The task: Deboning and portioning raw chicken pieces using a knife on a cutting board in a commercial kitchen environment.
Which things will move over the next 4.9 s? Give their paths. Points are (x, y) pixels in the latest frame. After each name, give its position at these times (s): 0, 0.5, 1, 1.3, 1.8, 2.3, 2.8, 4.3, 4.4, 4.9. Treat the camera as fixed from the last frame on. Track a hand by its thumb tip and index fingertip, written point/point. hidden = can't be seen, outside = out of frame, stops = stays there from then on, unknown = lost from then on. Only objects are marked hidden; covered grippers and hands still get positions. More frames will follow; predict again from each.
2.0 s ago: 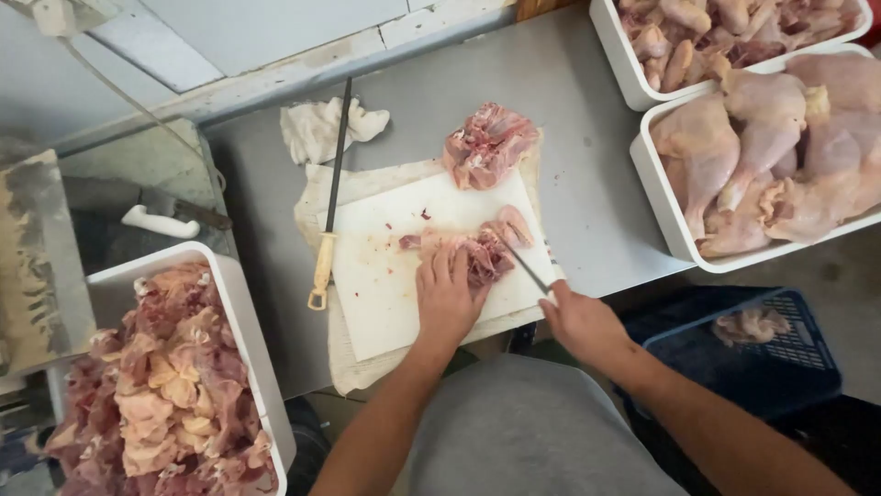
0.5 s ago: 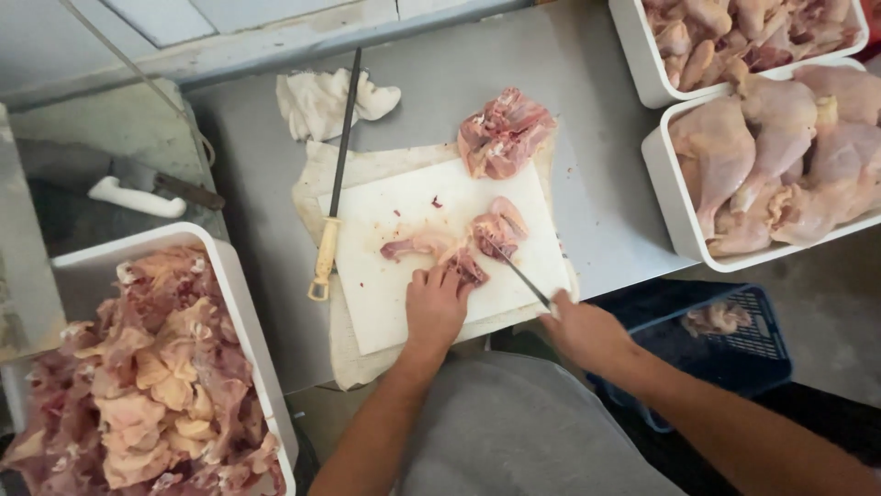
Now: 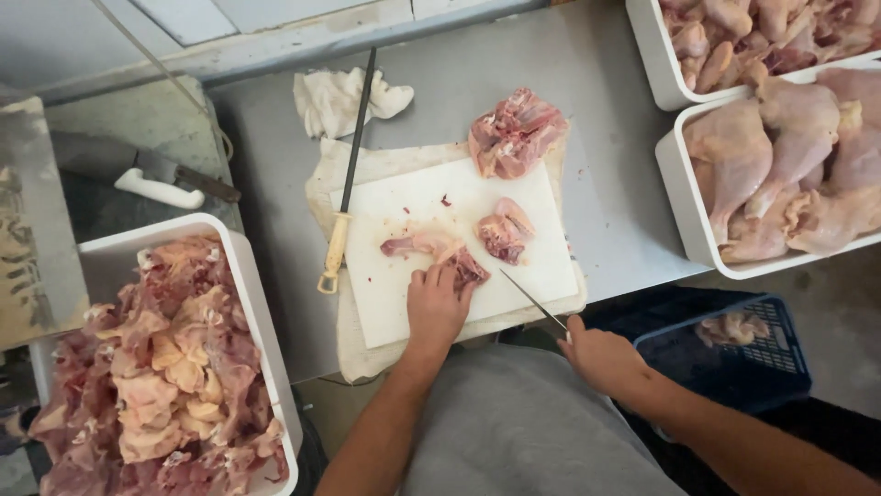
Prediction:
white-handled boning knife: (556, 321) (546, 251) (559, 281) (516, 291) (477, 285) (474, 280) (477, 285) (530, 180) (524, 183) (529, 177)
chicken wing piece with neck: (443, 254) (445, 229) (455, 240) (460, 247) (462, 255) (469, 240) (469, 244) (471, 255) (474, 250) (463, 268)
chicken wing piece: (505, 230) (505, 230) (505, 230) (505, 230) (505, 230) (505, 230) (505, 230) (505, 230) (505, 230) (527, 220)
left hand: (476, 285)/(455, 276) (458, 238)/(441, 222) (443, 281)/(423, 252) (428, 298)/(429, 277) (449, 221)/(432, 206) (464, 213)/(425, 189) (462, 222)/(431, 195) (472, 263)/(444, 235) (473, 257)/(445, 235) (456, 283)/(460, 279)
right hand: (562, 345)/(575, 339) (552, 272)/(565, 266) (568, 304)/(577, 288) (520, 304)/(516, 287) (482, 295)/(496, 283) (483, 289)/(499, 277) (482, 293)/(492, 279) (522, 217)/(541, 204) (520, 219)/(536, 200) (527, 211)/(536, 206)

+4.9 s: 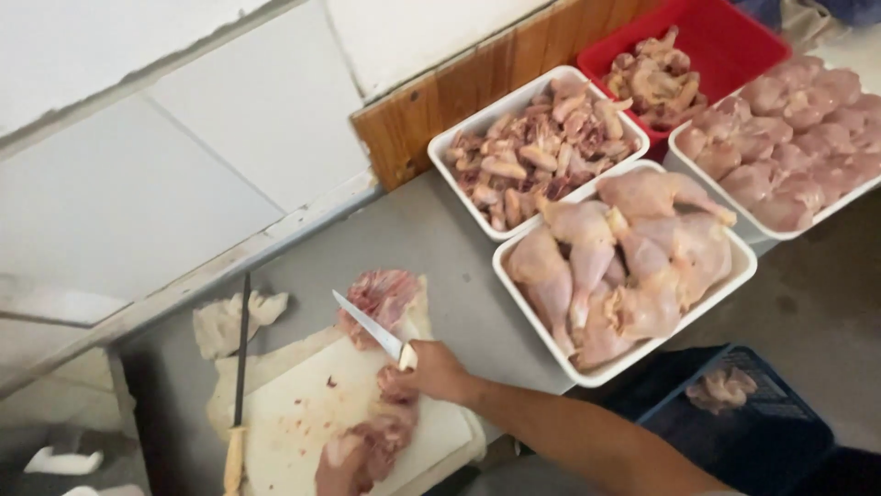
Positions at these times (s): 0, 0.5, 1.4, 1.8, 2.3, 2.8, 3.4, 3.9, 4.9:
white-handled boning knife: (390, 344) (396, 346) (343, 372) (346, 382) (554, 169) (775, 337) (785, 353) (696, 307) (455, 358)
chicken wing piece with neck: (377, 435) (372, 391) (317, 471) (321, 443) (400, 295) (533, 98) hidden hidden hidden
chicken wing piece: (398, 384) (408, 374) (360, 404) (355, 414) (513, 190) hidden hidden hidden hidden
bone-in chicken breast: (379, 304) (379, 304) (379, 304) (379, 304) (379, 304) (379, 304) (379, 304) (379, 304) (355, 413)
left hand: (372, 454)/(376, 449) (362, 402)/(350, 392) (320, 469)/(312, 459) (308, 442)/(299, 424) (387, 296)/(384, 290) (519, 82)/(514, 88) (678, 27)/(642, 25) (331, 240)/(330, 249) (356, 427)/(357, 430)
right hand: (394, 378)/(406, 367) (412, 373)/(415, 356) (356, 394)/(366, 384) (345, 408)/(363, 403) (520, 190)/(531, 204) (724, 323)/(719, 319) (733, 343)/(740, 352) (644, 328)/(651, 340) (422, 363)/(428, 370)

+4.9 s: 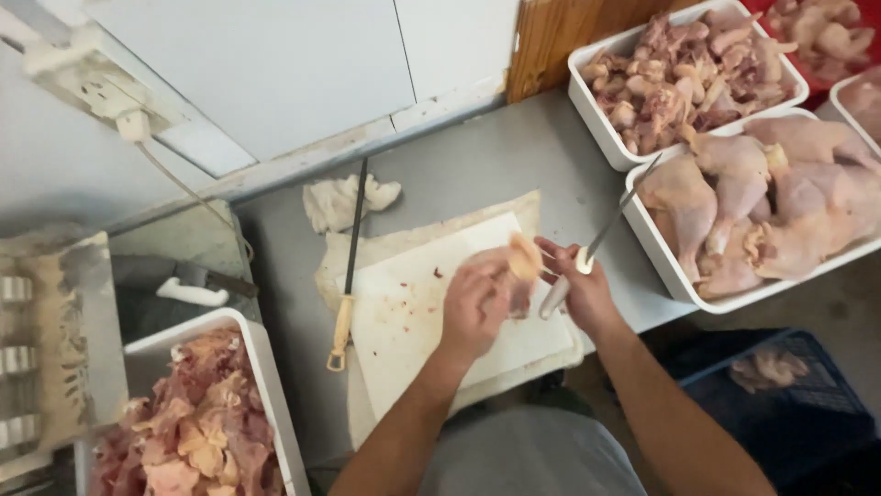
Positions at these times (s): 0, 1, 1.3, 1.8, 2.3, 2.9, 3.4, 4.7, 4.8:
white-handled boning knife: (591, 251) (587, 282) (558, 308) (559, 360) (568, 365) (567, 310) (512, 338) (642, 362) (630, 374)
bone-in chicken breast: (500, 278) (486, 292) (486, 285) (500, 291) (498, 296) (491, 287) (491, 287) (494, 292) (495, 294)
flap of chicken skin: (522, 258) (518, 283) (513, 271) (494, 274) (476, 283) stops
left hand: (505, 288)/(497, 294) (530, 285)/(519, 291) (527, 280)/(521, 276) (499, 257)/(492, 276) (467, 252)/(474, 258) (514, 337)/(510, 321) (342, 411)/(355, 407) (497, 287)/(449, 284) (495, 292)/(459, 286)
right hand: (554, 251)/(556, 260) (577, 309)/(582, 298) (565, 332)/(560, 303) (563, 394)/(564, 353) (556, 392)/(562, 362) (570, 333)/(559, 338) (514, 370)/(509, 369) (624, 393)/(626, 376) (617, 400)/(619, 382)

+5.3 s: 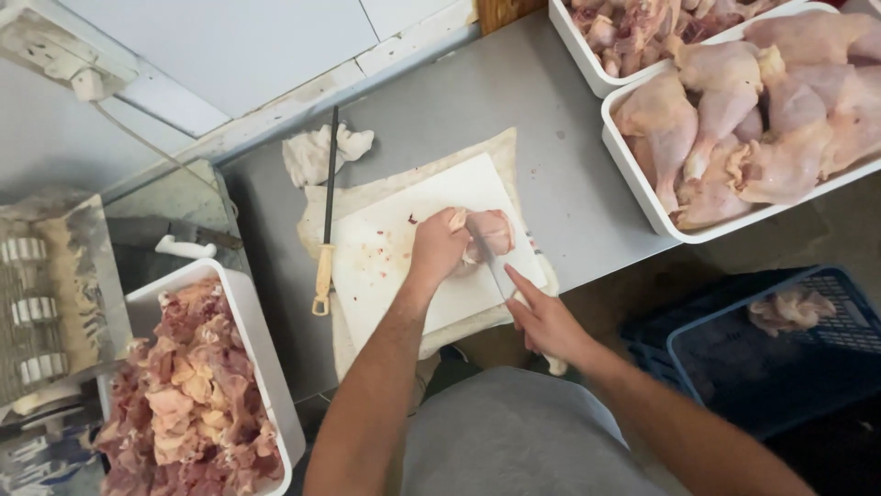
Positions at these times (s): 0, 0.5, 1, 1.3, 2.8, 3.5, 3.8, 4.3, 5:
white-handled boning knife: (504, 282) (496, 314) (492, 310) (492, 317) (468, 296) (536, 334) (512, 314) (509, 303) (537, 274)
bone-in chicken breast: (478, 240) (472, 244) (466, 252) (458, 259) (468, 252) (461, 256) (463, 259) (462, 258) (504, 225)
flap of chicken skin: (457, 220) (454, 215) (451, 218) (436, 222) (442, 249) (436, 247) (439, 250) (435, 250) (486, 235)
left hand: (464, 233)/(465, 217) (459, 224)/(455, 222) (459, 228)/(455, 222) (443, 228)/(440, 220) (434, 285)/(424, 270) (416, 281)/(418, 270) (418, 283)/(422, 274) (416, 275)/(420, 270) (510, 242)/(498, 256)
right hand: (515, 303)/(505, 272) (514, 326)/(498, 297) (504, 321)/(488, 294) (505, 327)/(486, 301) (493, 306)/(461, 289) (564, 357)/(535, 334) (531, 325)/(499, 306) (539, 317)/(499, 299) (547, 298)/(542, 265)

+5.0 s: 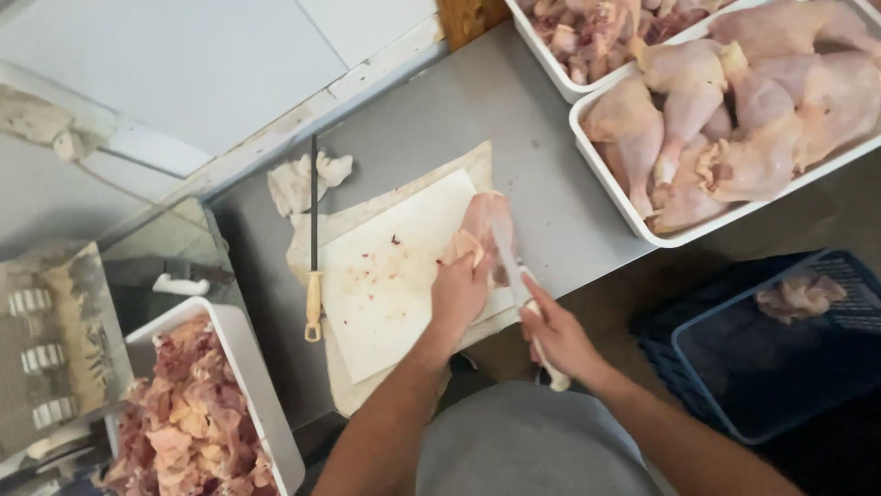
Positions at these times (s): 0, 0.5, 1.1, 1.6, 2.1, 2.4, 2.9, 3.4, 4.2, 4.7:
white-handled boning knife: (518, 287) (519, 372) (498, 308) (493, 297) (477, 323) (487, 288) (544, 282) (580, 264) (509, 249) (560, 253)
bone-in chicken breast: (486, 237) (487, 245) (477, 239) (450, 234) (439, 247) (437, 262) (458, 269) (458, 269) (457, 250) (453, 269)
flap of chicken skin: (467, 249) (459, 240) (452, 240) (436, 234) (419, 234) (396, 239) (232, 287) hidden hidden hidden
left hand: (489, 256)/(481, 270) (464, 225)/(463, 224) (459, 206)/(446, 202) (440, 203)/(444, 208) (419, 199)/(424, 207) (384, 192)/(386, 213) (185, 286)/(206, 294) (93, 472)/(82, 475) (480, 240)/(468, 239) (471, 295)/(482, 261)
right hand: (529, 310)/(523, 276) (532, 384)/(516, 346) (506, 335)/(500, 294) (497, 321)/(490, 282) (477, 335)/(468, 300) (485, 301)/(487, 265) (537, 296)/(538, 294) (559, 267)/(568, 267) (470, 274)/(495, 267) (531, 283)/(551, 279)

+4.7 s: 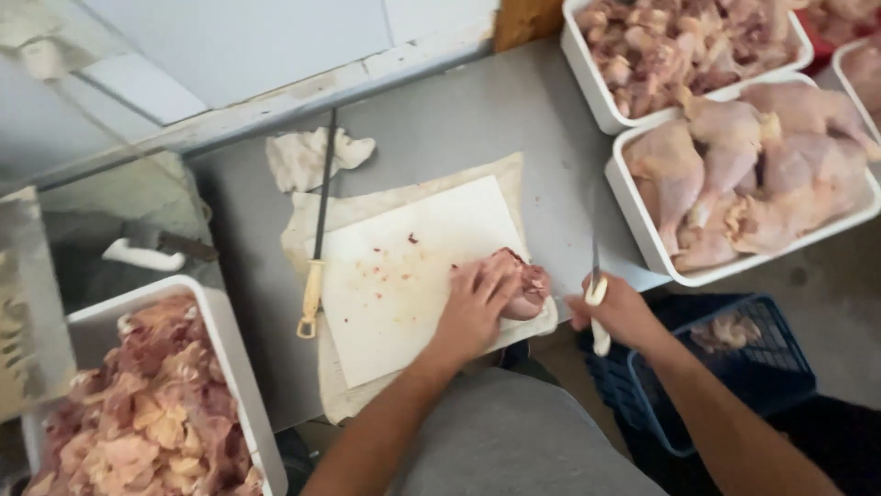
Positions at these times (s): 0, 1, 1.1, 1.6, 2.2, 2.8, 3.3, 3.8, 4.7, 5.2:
white-handled boning knife: (596, 280) (590, 314) (604, 306) (577, 290) (569, 285) (517, 255) (556, 269) (557, 275) (631, 282) (554, 361)
bone-in chicken breast: (509, 285) (510, 270) (511, 268) (508, 268) (503, 267) (486, 268) (493, 271) (493, 270) (461, 285) (483, 290)
left hand: (500, 310)/(521, 277) (501, 288)/(510, 274) (502, 288)/(510, 274) (506, 283)/(508, 271) (504, 281)/(510, 276) (508, 282)/(508, 279) (505, 283)/(507, 283) (501, 286)/(504, 284) (474, 306)/(469, 292) (473, 316)/(473, 296)
right hand: (565, 306)/(581, 303) (601, 334)/(611, 324) (613, 330)/(624, 320) (590, 307)/(596, 293) (586, 303)/(589, 287) (540, 268)/(535, 253) (571, 277)/(571, 266) (572, 287)/(567, 270) (636, 306)/(654, 299) (571, 393)/(556, 351)

